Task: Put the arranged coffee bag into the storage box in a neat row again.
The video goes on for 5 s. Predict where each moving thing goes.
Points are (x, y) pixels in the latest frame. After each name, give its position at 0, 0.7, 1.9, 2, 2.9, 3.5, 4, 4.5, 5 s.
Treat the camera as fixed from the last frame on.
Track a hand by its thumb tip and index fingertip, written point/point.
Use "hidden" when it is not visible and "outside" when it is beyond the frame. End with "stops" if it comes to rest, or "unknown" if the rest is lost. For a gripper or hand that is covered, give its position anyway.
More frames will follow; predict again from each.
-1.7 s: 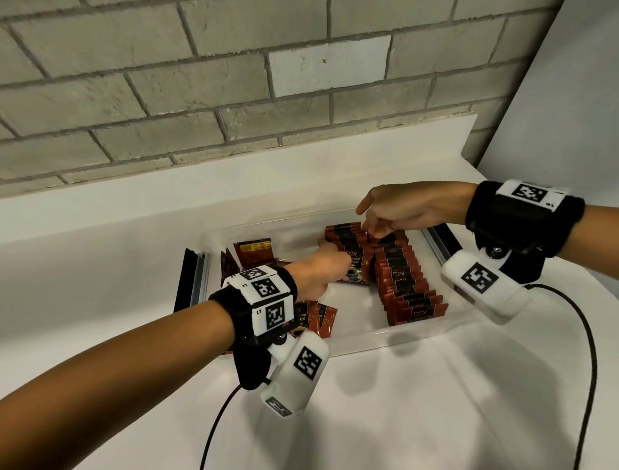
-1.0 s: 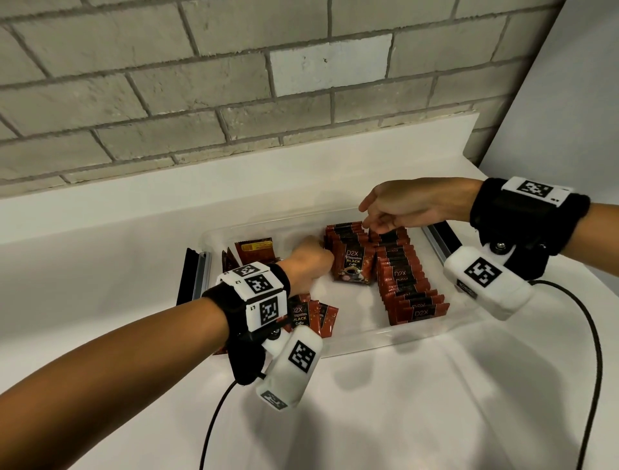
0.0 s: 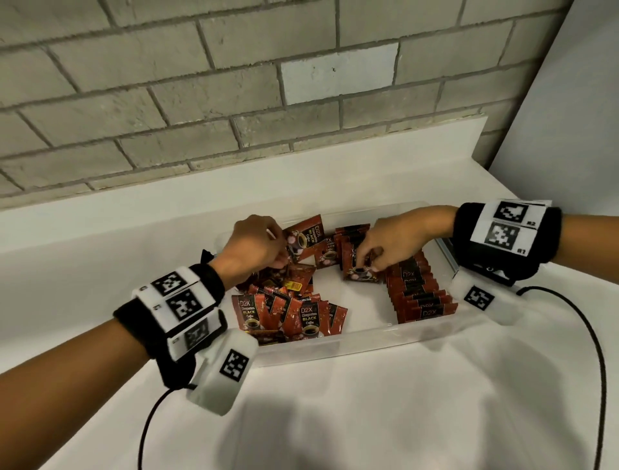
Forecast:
red and black coffee sachet: (358, 263) (368, 267) (349, 308) stops
red and black coffee sachet: (305, 236) (331, 249) (361, 264) (361, 265) (362, 265) (361, 264) (363, 266) stops
left hand: (284, 239)/(286, 240) (321, 263)/(334, 258) (349, 265)/(365, 256) (346, 262)/(359, 254) (342, 250)/(357, 249) (345, 250)/(363, 249) (337, 266)/(356, 249) (348, 267)/(361, 256) (343, 268)/(356, 255)
right hand: (366, 268)/(355, 267) (369, 257)/(372, 252) (374, 227)/(372, 234) (374, 228)/(371, 232) (371, 229)/(370, 229) (372, 228)/(371, 225) (379, 227)/(380, 229) (376, 235)/(377, 234) (370, 230)/(373, 232)

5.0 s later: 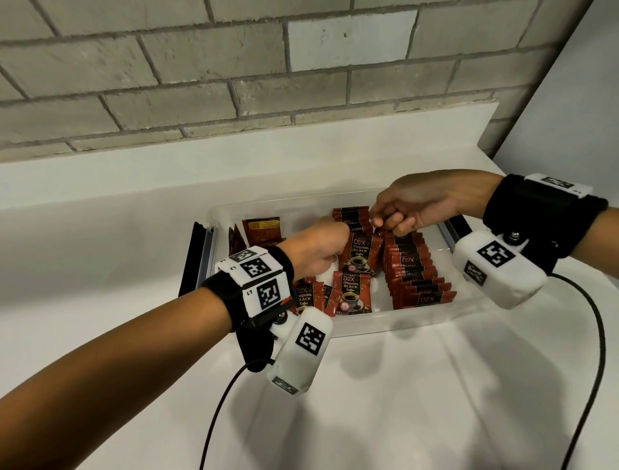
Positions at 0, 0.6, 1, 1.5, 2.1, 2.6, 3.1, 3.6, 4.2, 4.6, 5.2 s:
red and black coffee sachet: (351, 293) (351, 293) (351, 293) (351, 293) (355, 299) (364, 270) (359, 258) (354, 278) (347, 302) stops
small stack of red coffee sachets: (310, 296) (310, 296) (310, 296) (310, 296) (310, 296) (305, 298) (306, 302) (295, 305) (278, 222) (239, 276) hidden
left hand: (342, 249)/(357, 237) (342, 262)/(362, 255) (343, 257)/(359, 247) (343, 253)/(355, 251) (325, 295)/(344, 305) (313, 272)/(345, 284) (316, 277)/(339, 274) (294, 305)/(314, 290) (296, 232)/(299, 204) (296, 269)/(292, 223) (313, 287)/(317, 255)
right hand: (373, 212)/(377, 214) (378, 232)/(382, 239) (377, 235)/(377, 242) (376, 222)/(380, 230) (376, 289)/(362, 299) (371, 262)/(365, 267) (371, 268)/(380, 264) (364, 251)/(362, 247) (335, 249)/(312, 225) (327, 234)/(318, 201) (337, 270)/(335, 263)

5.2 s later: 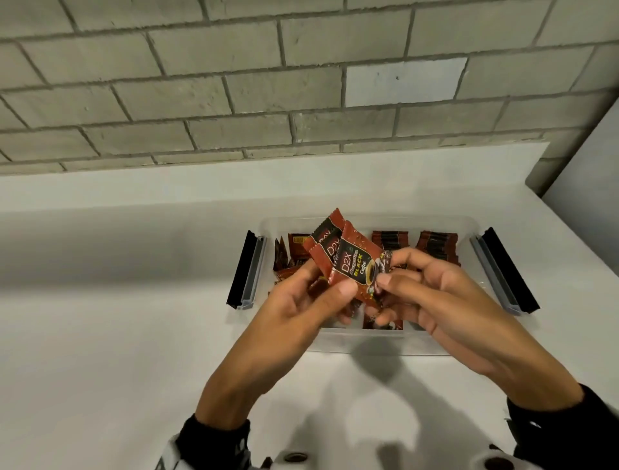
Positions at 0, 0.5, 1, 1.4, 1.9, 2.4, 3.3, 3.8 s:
small stack of red coffee sachets: (348, 260) (357, 267) (379, 343) (417, 264) (390, 312) (389, 316) (398, 290) (399, 290)
left hand: (357, 291)/(361, 265) (368, 295)/(370, 281) (380, 362)/(385, 325) (372, 284)/(370, 296) (341, 290)/(357, 307) (344, 288)/(365, 306) (347, 297)/(386, 307) (350, 299)/(400, 309)
right hand: (378, 281)/(376, 275) (377, 288)/(390, 272) (367, 355)/(353, 320) (414, 272)/(406, 256) (388, 307)/(382, 286) (387, 321)/(378, 302) (402, 284)/(407, 269) (399, 283)/(398, 249)

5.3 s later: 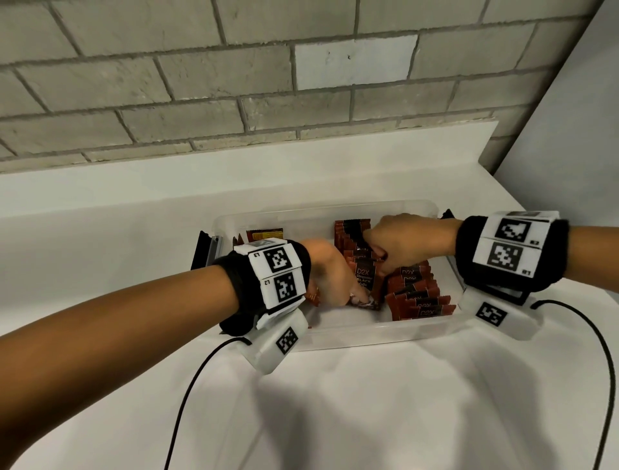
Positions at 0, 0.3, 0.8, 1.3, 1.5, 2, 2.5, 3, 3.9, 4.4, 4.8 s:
small stack of red coffee sachets: (365, 279) (360, 290) stops
bunch of red coffee sachets: hidden hidden (263, 297) (258, 286) (248, 267) (201, 250) (307, 274) (326, 318) (324, 309) (328, 312) (333, 296)
left hand: (319, 299)/(362, 300) (308, 281)/(345, 282) (263, 318)/(288, 298) (254, 274)/(256, 265) (229, 248)/(244, 236) (171, 245)/(186, 240) (278, 287)/(284, 278) (356, 402)/(334, 302) (338, 307)/(331, 286) (340, 319)/(327, 278) (338, 303)/(327, 270)
right hand: (374, 275)/(381, 253) (361, 265)/(377, 248) (303, 263)/(296, 254) (279, 279)/(285, 273) (279, 281)/(278, 281) (295, 251)/(294, 249) (333, 275)/(319, 265) (356, 317)/(337, 311) (394, 299)/(365, 271) (378, 308)/(367, 259) (382, 291)/(382, 275)

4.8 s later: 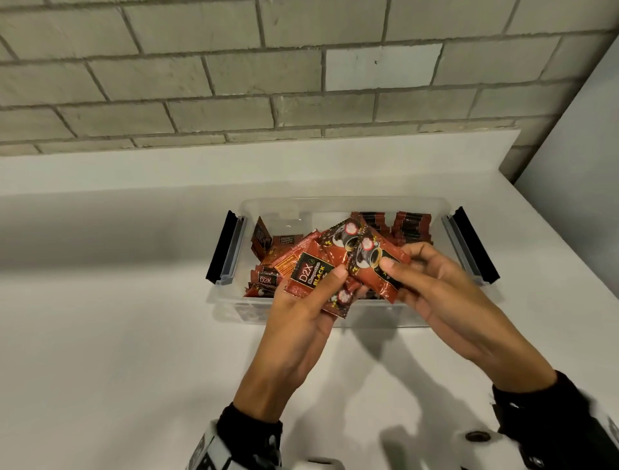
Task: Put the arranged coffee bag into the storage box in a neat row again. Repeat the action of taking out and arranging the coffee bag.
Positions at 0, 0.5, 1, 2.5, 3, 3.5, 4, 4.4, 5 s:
bunch of red coffee sachets: (343, 266) (354, 259) (357, 273) (352, 269) (362, 264) (317, 296) (319, 290) (362, 240) (369, 274)
left hand: (347, 269)/(340, 243) (335, 267)/(338, 249) (348, 281)/(347, 261) (329, 271)/(346, 257) (337, 264)/(334, 275) (331, 313)/(337, 297) (329, 325)/(345, 302) (370, 279)/(364, 235) (338, 281)/(362, 268)
right hand: (388, 263)/(389, 252) (402, 244)/(392, 220) (385, 272)/(378, 231) (364, 261)/(355, 229) (375, 258)/(367, 229) (317, 307)/(307, 242) (310, 346)/(275, 266) (359, 248)/(354, 240) (371, 274)/(372, 268)

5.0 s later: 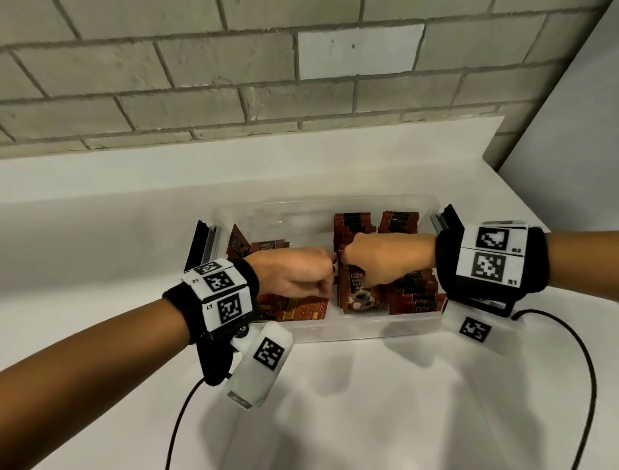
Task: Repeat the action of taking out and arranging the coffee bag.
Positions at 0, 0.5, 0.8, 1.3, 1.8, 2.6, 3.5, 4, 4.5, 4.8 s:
bunch of red coffee sachets: (358, 288) (364, 288) (357, 302) (357, 302) (357, 302) (357, 302) hidden hidden hidden hidden
handful of red coffee sachets: hidden hidden hidden hidden (276, 279) (252, 225) (328, 296) (306, 283) (290, 282) (294, 280)
left hand: (324, 293)/(350, 277) (335, 297)/(352, 274) (320, 279)/(339, 263) (298, 317)/(332, 292) (259, 305)/(284, 302) (232, 208)/(244, 185) (335, 290)/(370, 268) (307, 292)/(306, 261) (325, 282)/(321, 256) (288, 267)/(310, 254)
right hand: (359, 282)/(360, 274) (365, 284)/(355, 252) (361, 275)/(361, 249) (323, 266)/(317, 267) (276, 255)/(277, 263) (267, 204)/(249, 208) (335, 313)/(312, 264) (365, 262)/(360, 222) (328, 270)/(327, 245) (288, 301)/(316, 242)

